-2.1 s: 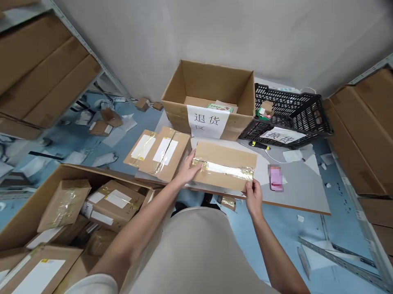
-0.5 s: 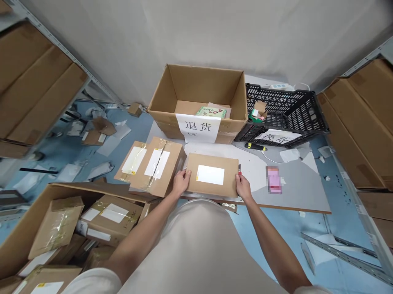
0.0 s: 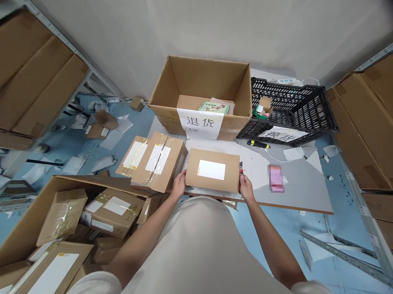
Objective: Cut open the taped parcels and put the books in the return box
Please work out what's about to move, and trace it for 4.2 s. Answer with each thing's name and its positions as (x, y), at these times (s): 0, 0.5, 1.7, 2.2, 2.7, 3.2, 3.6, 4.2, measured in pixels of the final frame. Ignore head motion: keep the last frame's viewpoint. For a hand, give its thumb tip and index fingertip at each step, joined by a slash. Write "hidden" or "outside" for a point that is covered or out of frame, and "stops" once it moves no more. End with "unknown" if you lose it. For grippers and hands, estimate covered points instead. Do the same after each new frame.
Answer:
taped cardboard parcel with white labels: (212, 171) (213, 168) (214, 169) (214, 171) (213, 171) (215, 169) (215, 164) (215, 162)
left hand: (185, 175)/(188, 170) (191, 183)/(191, 177) (192, 183)/(192, 176) (194, 162)/(192, 169) (185, 178)/(186, 172) (191, 177)/(190, 176) (200, 167)/(193, 162) (200, 170)/(188, 156)
right hand: (241, 176)/(237, 175) (233, 189)/(234, 180) (232, 190)/(233, 179) (239, 168)/(237, 173) (242, 183)/(239, 176) (239, 181)/(237, 181) (237, 161)/(238, 169) (234, 185)/(243, 177)

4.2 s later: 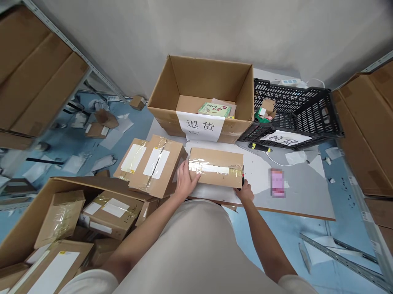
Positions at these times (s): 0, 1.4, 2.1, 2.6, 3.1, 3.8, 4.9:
red and black utility knife: (243, 180) (215, 175) (269, 174) (271, 188) (267, 186) (261, 179) (267, 202)
left hand: (199, 175)/(188, 160) (206, 185)/(207, 174) (206, 184)/(207, 174) (214, 185)/(209, 161) stops
right hand: (235, 189)/(244, 181) (233, 171)/(224, 166) (277, 181)/(267, 172) (260, 189)/(257, 180) (260, 190)/(255, 182) (258, 183)/(254, 176) (259, 201)/(252, 191)

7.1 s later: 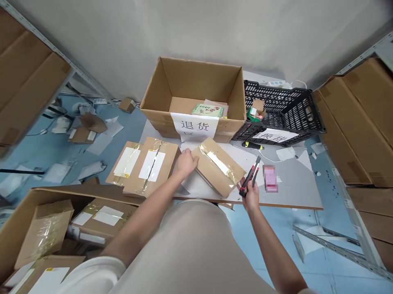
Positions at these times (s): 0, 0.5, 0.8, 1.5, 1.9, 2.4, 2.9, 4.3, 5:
red and black utility knife: (250, 177) (253, 179) (253, 187) (253, 187) (255, 188) (251, 190) (250, 199) (246, 181) (242, 165)
left hand: (198, 158)/(192, 154) (202, 181)/(199, 164) (214, 190)/(209, 163) stops
right hand: (249, 180)/(248, 179) (253, 183)/(252, 184) (255, 191)/(252, 186) (256, 190)/(252, 184) (258, 193)/(253, 186) (254, 195)/(249, 189) (250, 201)/(246, 196) (247, 185)/(245, 184) (243, 168)/(242, 168)

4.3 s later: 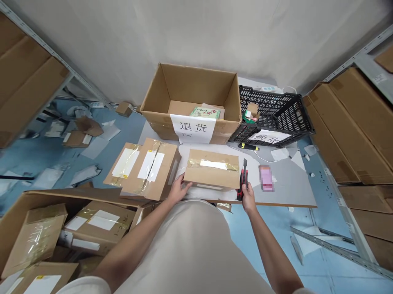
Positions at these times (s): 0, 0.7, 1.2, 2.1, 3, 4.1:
red and black utility knife: (243, 180) (239, 165) (239, 183) (243, 156) (210, 159) (261, 165)
left hand: (192, 183)/(188, 172) (190, 165)/(189, 164) (191, 187)/(189, 180) (206, 177)/(206, 168) stops
right hand: (244, 183)/(242, 183) (240, 167)/(238, 167) (240, 185)/(238, 185) (242, 161)/(242, 158) (216, 161)/(215, 160) (271, 169)/(264, 166)

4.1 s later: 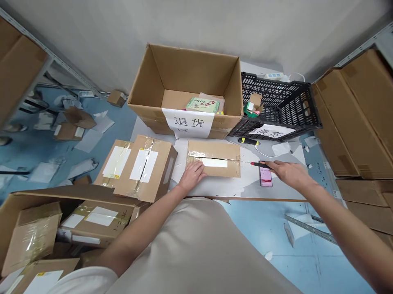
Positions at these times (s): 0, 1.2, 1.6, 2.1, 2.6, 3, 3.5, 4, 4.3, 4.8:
taped cardboard parcel with white labels: (213, 159) (213, 159) (213, 159) (214, 160) (212, 167) stops
red and black utility knife: (263, 165) (253, 170) (257, 177) (262, 187) (236, 163) (235, 169) (235, 195) (244, 159) (249, 178) (248, 181)
left hand: (206, 175)/(207, 168) (210, 180)/(205, 151) (209, 176)/(205, 149) (206, 159)/(199, 143) (190, 174)/(188, 177) (196, 180)/(191, 172) (205, 153)/(200, 138) (192, 179)/(181, 171) (202, 179)/(202, 161) (210, 184)/(203, 160)
right hand: (274, 170)/(267, 165) (257, 177)/(253, 173) (257, 180)/(252, 177) (261, 190)/(259, 189) (237, 167)/(235, 165) (235, 172)/(234, 170) (237, 197)/(234, 193) (246, 162)/(244, 161) (249, 179)/(247, 175) (250, 184)/(248, 175)

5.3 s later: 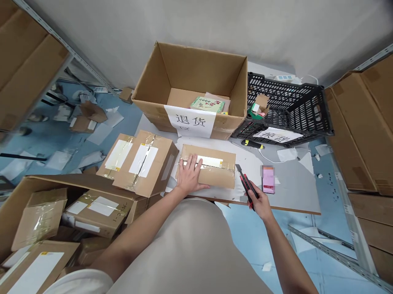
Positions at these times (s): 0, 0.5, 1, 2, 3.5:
red and black utility knife: (247, 186) (247, 187) (247, 191) (254, 190) (237, 185)
right hand: (249, 191)/(249, 181) (249, 191)/(248, 181) (248, 197)/(244, 186) (256, 190)/(253, 191) (221, 144)/(221, 138)

